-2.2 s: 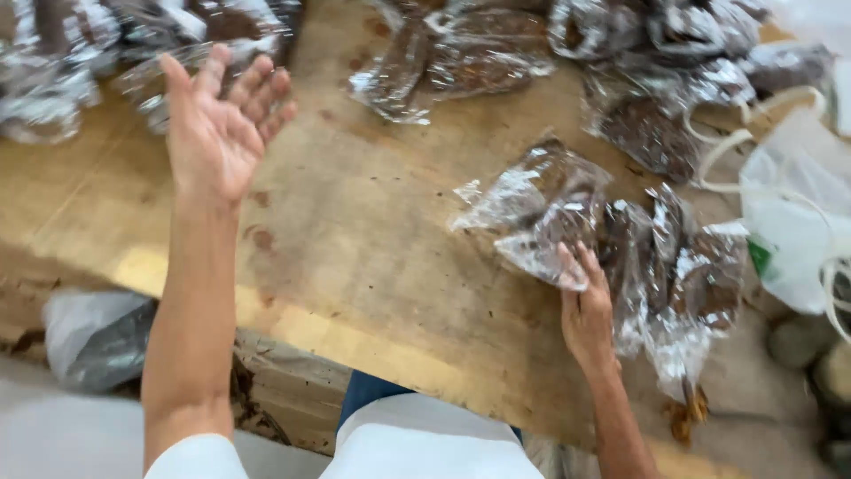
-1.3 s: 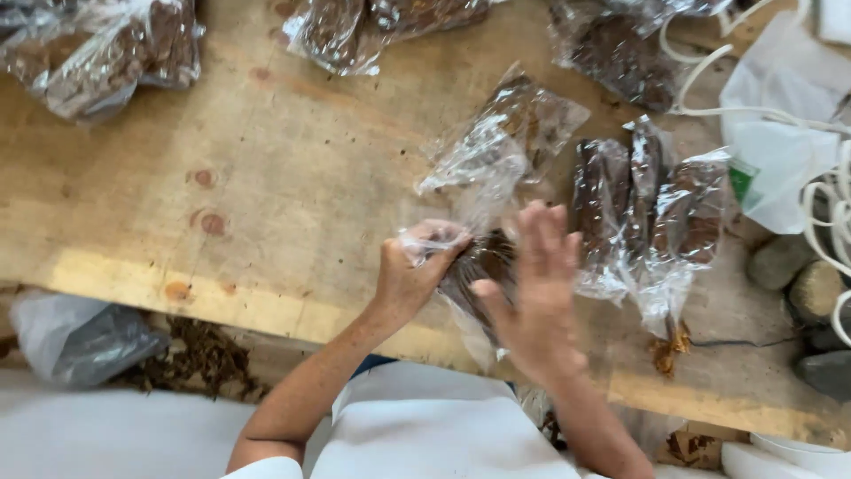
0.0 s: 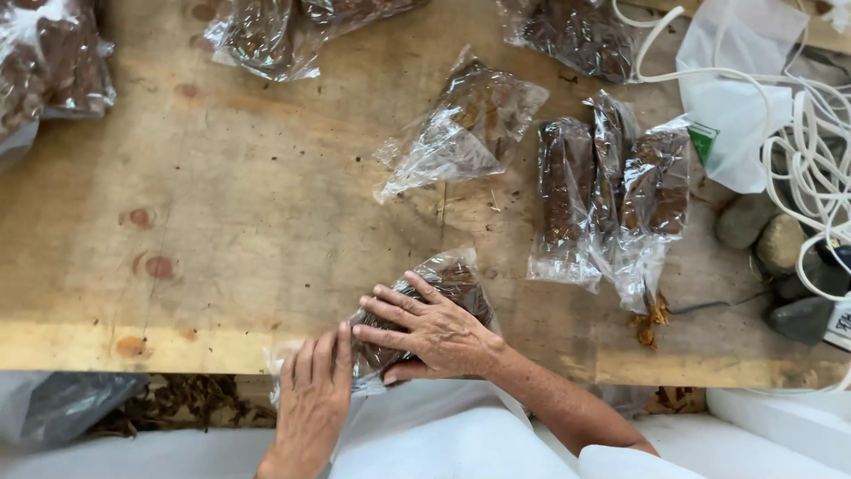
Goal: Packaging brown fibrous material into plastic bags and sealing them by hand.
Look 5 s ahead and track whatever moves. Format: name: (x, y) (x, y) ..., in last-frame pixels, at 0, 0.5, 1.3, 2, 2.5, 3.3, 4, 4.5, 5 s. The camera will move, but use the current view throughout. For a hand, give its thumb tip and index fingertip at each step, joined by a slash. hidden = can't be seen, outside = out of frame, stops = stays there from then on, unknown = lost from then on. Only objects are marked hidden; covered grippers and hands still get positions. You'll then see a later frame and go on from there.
small clear bag of dark brown fibers: (423, 309) (439, 301) (447, 298) (440, 301) (455, 299) (362, 462) (429, 319) (429, 260) (383, 222)
left hand: (337, 367)/(341, 327) (327, 378)/(335, 360) (369, 391)/(376, 355) (353, 382)/(356, 372) (364, 372)/(344, 385) (430, 385)/(449, 375) (442, 315)/(476, 320) (386, 333)/(368, 356) (425, 346)/(430, 370)
right hand: (384, 379)/(354, 329) (368, 397)/(335, 337) (368, 364)/(366, 350) (368, 363)/(375, 356) (383, 358)/(387, 348) (475, 372)/(450, 440) (452, 330)/(431, 331) (434, 320)/(434, 296) (438, 305)/(426, 300)

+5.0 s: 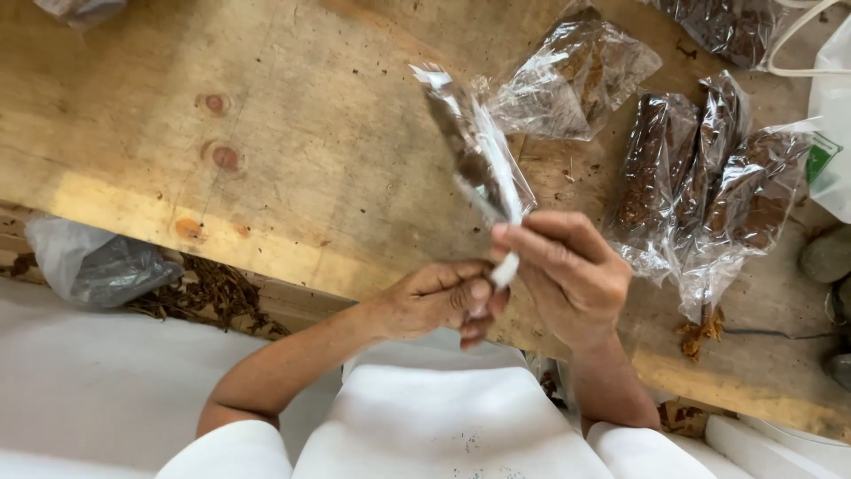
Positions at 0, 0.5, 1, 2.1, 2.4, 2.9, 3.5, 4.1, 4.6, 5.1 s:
small clear bag of dark brown fibers: (476, 149) (483, 338) (502, 270) (455, 253) (453, 248) (463, 248) (469, 274) (482, 268) (454, 227) (230, 48)
clear bag of golden brown fibers: (574, 73) (574, 73) (574, 73) (574, 73) (574, 73) (574, 73) (574, 73) (574, 73) (574, 73) (590, 59)
left hand: (486, 290)/(484, 315) (531, 284)/(532, 283) (539, 255)/(561, 241) (505, 243)/(512, 248) (499, 255)/(512, 245) (474, 250)/(477, 240) (399, 243)/(398, 238) (380, 221)/(382, 226) (385, 225)/(389, 207) (401, 180)/(356, 55)
right hand: (512, 251)/(505, 241) (527, 295)/(512, 302) (556, 246)/(551, 219) (525, 266)/(517, 257) (519, 253)/(508, 244) (478, 260)/(482, 238) (455, 273)/(477, 252) (450, 253)/(462, 231) (499, 194)/(535, 135) (650, 77)/(660, 82)

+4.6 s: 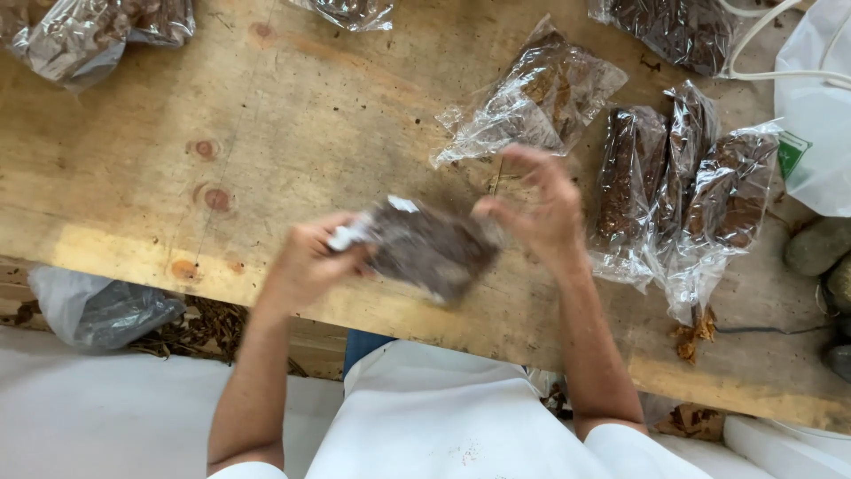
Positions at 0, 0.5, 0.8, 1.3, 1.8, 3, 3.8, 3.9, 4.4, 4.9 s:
small clear bag of dark brown fibers: (423, 249) (245, 81) outside stops
clear bag of golden brown fibers: (545, 96) (551, 81) (531, 226) (492, 285) (508, 358) (507, 269) (504, 237) (511, 228) (510, 233) (506, 237)
left hand: (367, 250)/(370, 232) (375, 207)/(323, 96) (506, 273)/(493, 134) (497, 260)/(492, 255) (485, 270)/(504, 262) (490, 354)/(511, 352) unknown
right hand: (473, 212)/(502, 154) (600, 93)/(610, 97) (608, 142)/(635, 147) (497, 244)/(495, 221) (664, 436)/(678, 443) (482, 321)/(481, 294) (464, 269)/(448, 267) (454, 260)/(442, 256) (447, 286)/(435, 260) (405, 305)/(406, 276)

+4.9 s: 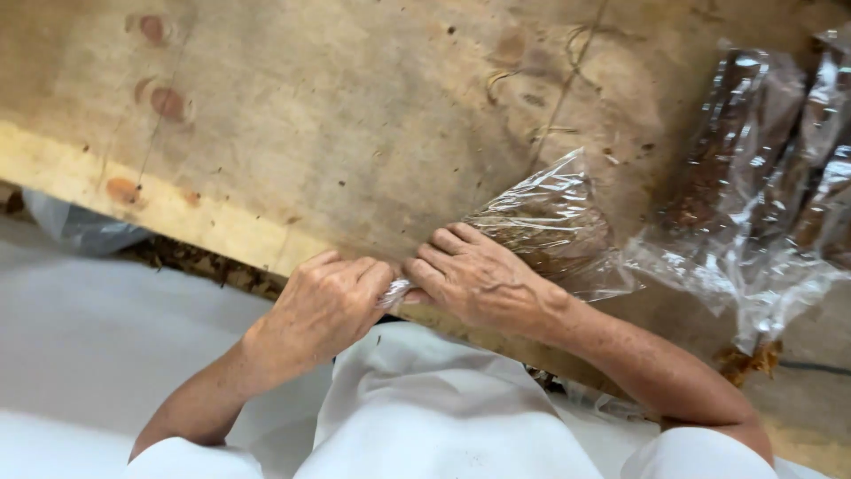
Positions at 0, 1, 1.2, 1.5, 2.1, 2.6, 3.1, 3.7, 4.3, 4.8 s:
clear bag of golden brown fibers: (548, 233) (532, 251) (529, 247) (538, 253) (536, 250) (515, 249) (390, 237) (560, 261) (550, 256) (509, 249)
left hand: (399, 293)/(374, 296) (364, 286)/(342, 317) (393, 308)/(421, 278) (381, 286)/(368, 300) (390, 270)/(392, 264) (399, 263)/(423, 286) (513, 262)/(538, 248) (592, 184)/(605, 173) (577, 176)/(610, 123) (587, 190)/(588, 182)
right hand: (400, 297)/(407, 259) (408, 291)/(427, 291) (413, 298)/(430, 295) (409, 288)/(420, 286) (413, 290)/(422, 289) (468, 205)/(461, 213) (563, 306)/(534, 297) (576, 199)/(603, 160) (594, 147)/(599, 112) (587, 148)/(588, 128)

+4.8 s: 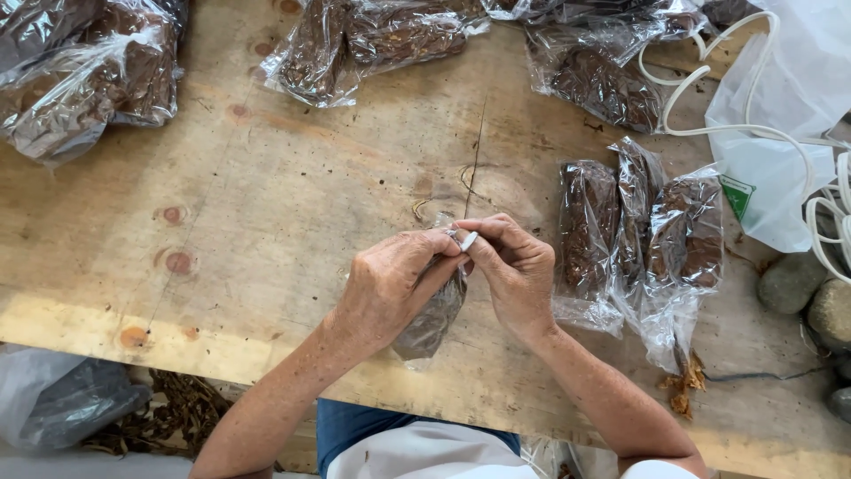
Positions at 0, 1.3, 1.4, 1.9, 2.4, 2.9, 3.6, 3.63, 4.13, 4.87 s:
clear bag of golden brown fibers: (431, 306) (411, 277) (411, 277) (424, 281) (412, 312) (433, 350) hidden hidden hidden hidden
clear bag with oblong brown fiber bundle: (588, 233) (588, 233) (588, 233) (588, 233) (588, 233) (588, 233) (588, 233) (588, 233) (586, 229) (532, 259)
left hand: (463, 256)/(460, 250) (430, 281)/(442, 267) (429, 280)/(438, 269) (424, 267)/(424, 266) (358, 249)/(356, 247) (423, 310)/(422, 290) (211, 135)/(188, 104) (236, 150)/(225, 124) (391, 294)/(404, 266) (414, 315)/(425, 312)
right hand: (462, 234)/(459, 223) (452, 269)/(441, 272) (450, 270)/(440, 269) (441, 281)/(450, 223) (417, 323)/(435, 308) (436, 358)/(439, 272) (504, 335)/(497, 312) (502, 340)/(495, 317) (582, 313)/(584, 295) (488, 292)/(474, 255)

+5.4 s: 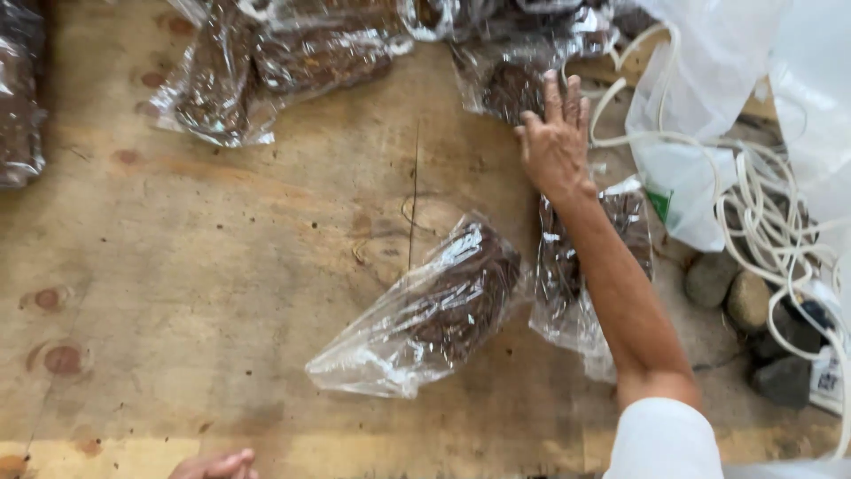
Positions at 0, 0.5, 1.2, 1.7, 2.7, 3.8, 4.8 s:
clear bag with dark brown fiber bundle: (539, 40) (523, 95) (446, 199) stops
clear bag with light brown fiber bundle: hidden outside outside (489, 190) (513, 209) (513, 209) (552, 223)
long clear bag of brown fibers: (445, 13) (445, 13) (445, 13) (445, 13) (359, 262) (335, 266) (322, 242)
left hand: (237, 464)/(237, 452) (264, 432)/(277, 421) (294, 440)/(291, 423) (293, 412)/(293, 398) (304, 424)/(274, 397) outside (419, 415)/(407, 360)
right hand: (517, 132)/(521, 130) (520, 187)/(524, 175) (560, 63)/(546, 61) (526, 253)/(515, 251) (404, 315)/(392, 324) (349, 306)/(351, 241) (592, 207)/(599, 209)

